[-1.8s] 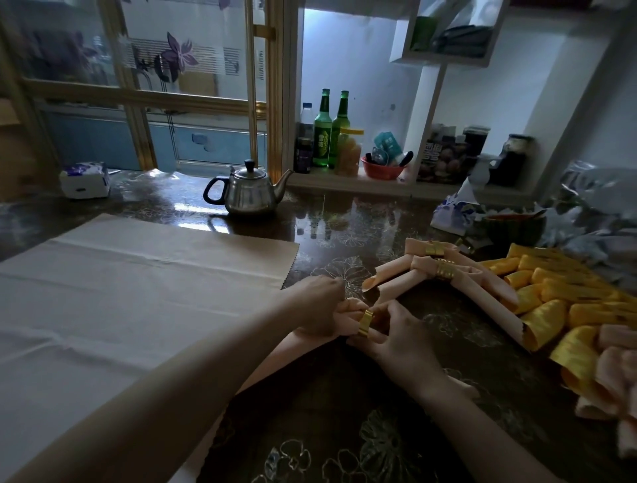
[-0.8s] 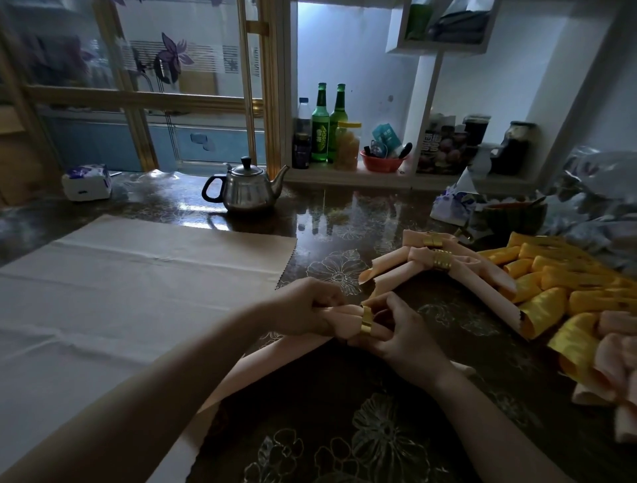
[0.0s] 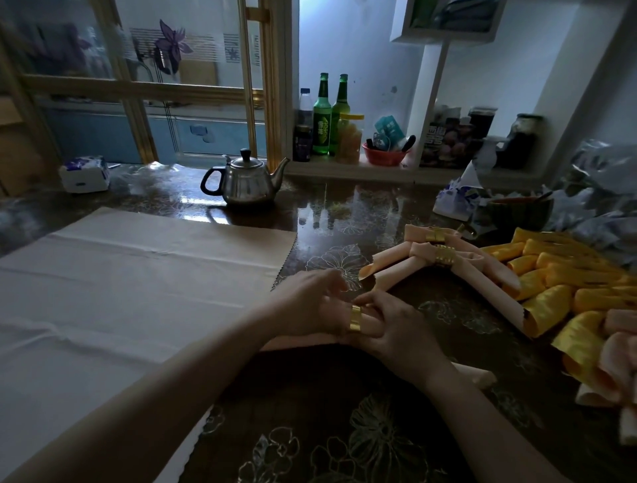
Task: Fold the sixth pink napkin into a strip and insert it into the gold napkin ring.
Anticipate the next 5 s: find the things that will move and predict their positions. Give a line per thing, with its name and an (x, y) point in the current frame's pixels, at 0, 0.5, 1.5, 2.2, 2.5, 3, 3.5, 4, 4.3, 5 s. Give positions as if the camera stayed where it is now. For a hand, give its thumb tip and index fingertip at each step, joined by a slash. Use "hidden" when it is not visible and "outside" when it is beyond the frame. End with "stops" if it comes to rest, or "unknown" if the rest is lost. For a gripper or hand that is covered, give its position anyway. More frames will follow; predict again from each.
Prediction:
pink cloth napkin: (344, 318) (342, 322) (339, 320) (342, 326) (348, 326) (365, 328) stops
gold napkin ring: (355, 319) (355, 323) (351, 322) (346, 329) (344, 328) (348, 327) (347, 328) (346, 329) (351, 328) (346, 324)
left hand: (341, 320)/(344, 287) (322, 328)/(325, 305) (326, 329)/(322, 303) (331, 328)/(322, 321) (330, 330)/(323, 320) (332, 325)/(320, 312) (333, 329)/(318, 315) (336, 335)/(325, 309) (339, 339)/(330, 319) (332, 323)/(320, 304)
right hand: (338, 337)/(353, 302) (337, 340)/(350, 313) (345, 340)/(347, 307) (340, 342)/(342, 308) (352, 342)/(359, 288) (374, 351)/(392, 311) (380, 339)/(374, 316) (369, 332)/(370, 323) (359, 325)/(363, 322) (377, 334)/(368, 308)

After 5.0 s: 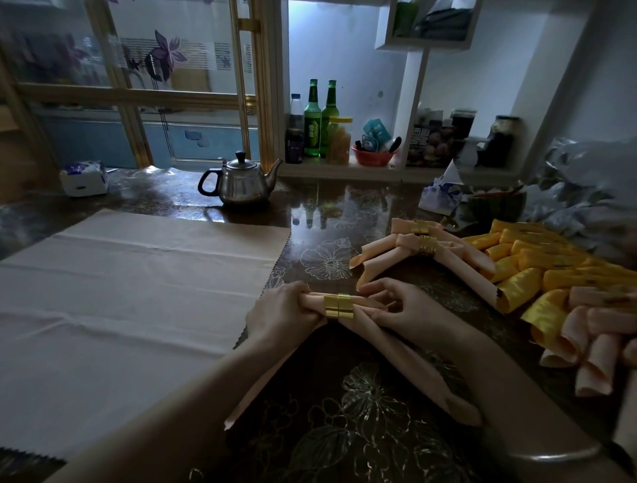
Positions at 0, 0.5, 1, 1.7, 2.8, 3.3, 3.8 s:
pink cloth napkin: (356, 310) (400, 289) (426, 261) (430, 258) (423, 259) (433, 259) (433, 259)
gold napkin ring: (338, 306) (407, 289) (431, 259) (432, 255) (426, 257) (432, 259) (432, 259)
pink cloth napkin: (124, 298) (124, 298) (124, 298) (124, 298) (124, 298) (124, 298) (123, 315)
left hand: (325, 305)/(314, 289) (395, 280)/(375, 278) (416, 252)/(404, 239) (406, 266)/(391, 275) (420, 258)/(418, 249) (327, 279)/(329, 268) (176, 388)/(170, 380)
right hand: (366, 312)/(358, 291) (415, 294)/(424, 277) (440, 265)/(445, 252) (452, 260)/(464, 246) (423, 285)/(425, 255) (349, 284)/(346, 252) (224, 367)/(221, 346)

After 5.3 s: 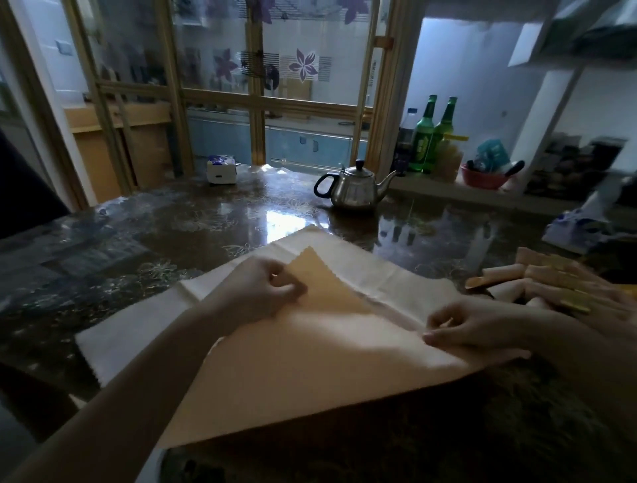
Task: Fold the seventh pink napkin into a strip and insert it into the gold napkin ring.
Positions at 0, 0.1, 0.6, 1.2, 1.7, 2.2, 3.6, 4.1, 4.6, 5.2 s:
pink cloth napkin: (318, 334) (323, 345) (332, 320) (338, 317) (358, 354) (412, 383) (348, 361) (343, 363) (350, 360) (365, 357)
left hand: (306, 286)/(306, 291) (320, 290)/(316, 292) (321, 246)/(312, 244) (312, 242)/(307, 237) (332, 270)/(326, 261) (391, 283)/(389, 273) (303, 348)/(305, 303) (268, 314)/(264, 305) (269, 316)/(262, 308) (267, 308)/(263, 313)
right hand: (415, 333)/(422, 345) (431, 339)/(437, 355) (404, 275)/(410, 282) (413, 287)/(428, 293) (493, 363)/(497, 363) (536, 373)/(541, 343) (378, 336)/(391, 300) (381, 332)/(397, 298) (440, 329)/(437, 313) (521, 365)/(525, 368)

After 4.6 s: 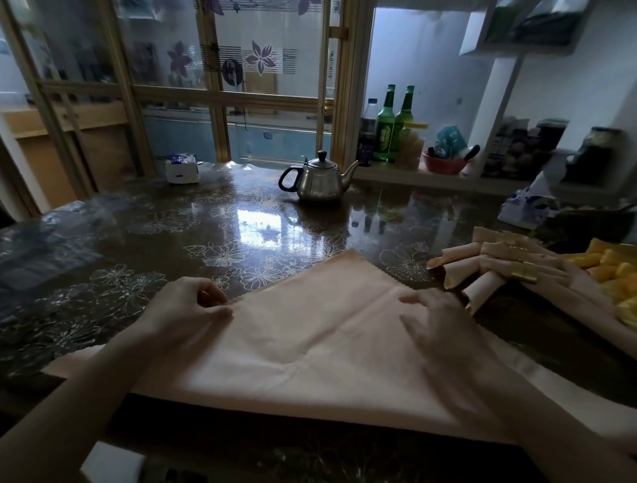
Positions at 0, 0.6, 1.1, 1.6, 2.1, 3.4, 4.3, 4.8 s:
pink cloth napkin: (318, 349) (333, 345) (359, 352) (346, 360) (350, 364) (359, 359) (359, 352) (356, 352)
left hand: (233, 313)/(225, 305) (230, 305)/(226, 310) (252, 317)/(248, 316) (286, 290)/(292, 288) (341, 264)/(338, 260) (342, 268)/(348, 275) (351, 272)/(358, 271) (346, 271)/(356, 273)
right hand: (400, 310)/(397, 294) (477, 336)/(481, 339) (498, 345)/(510, 349) (407, 331)/(404, 299) (386, 273)/(388, 269) (381, 267)/(373, 266) (368, 271)/(369, 272) (365, 281)/(370, 277)

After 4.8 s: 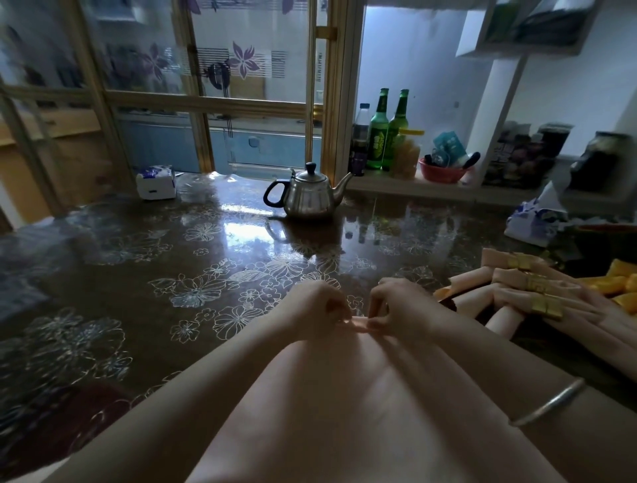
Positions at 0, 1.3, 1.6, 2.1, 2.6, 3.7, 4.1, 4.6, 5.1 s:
pink cloth napkin: (353, 413) (354, 416) (355, 418) (351, 427) (351, 434) (354, 449) (350, 450) (350, 447) (348, 444)
left hand: (339, 309)/(351, 311) (343, 323)/(350, 301) (339, 328)/(348, 321) (347, 335)/(346, 329) (345, 334)/(347, 326) (340, 364)/(341, 355) (332, 370)/(335, 360) (335, 381)/(339, 368) (332, 378)/(336, 363)
right hand: (361, 321)/(368, 317) (371, 329)/(367, 325) (376, 326)/(369, 319) (371, 345)/(376, 342) (372, 345)/(376, 339) (378, 359)/(372, 356) (370, 370)/(370, 361) (373, 378)/(370, 370) (370, 384)/(365, 373)

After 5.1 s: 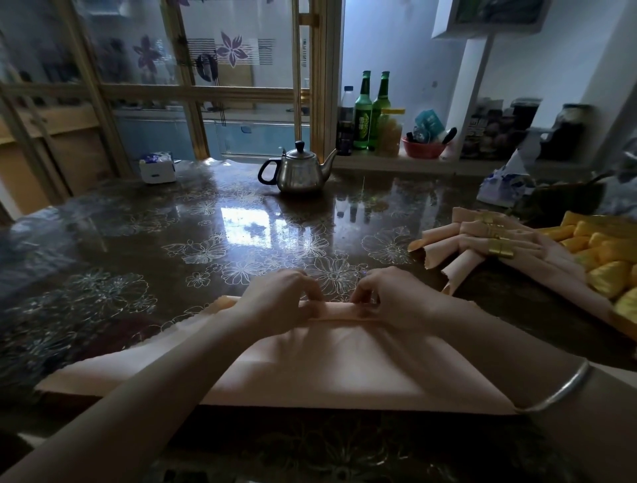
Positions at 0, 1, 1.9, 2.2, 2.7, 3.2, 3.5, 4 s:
left hand: (322, 304)/(325, 295) (315, 307)/(314, 294) (304, 325)/(305, 313) (307, 334)/(302, 329) (308, 331)/(310, 319) (300, 345)/(299, 340) (300, 343)/(303, 331) (295, 354)/(293, 354)
right hand: (352, 308)/(349, 301) (358, 317)/(353, 310) (354, 327)/(355, 317) (352, 343)/(359, 333) (354, 344)/(353, 331) (363, 349)/(362, 340) (359, 347)/(358, 336) (365, 360)/(367, 352)

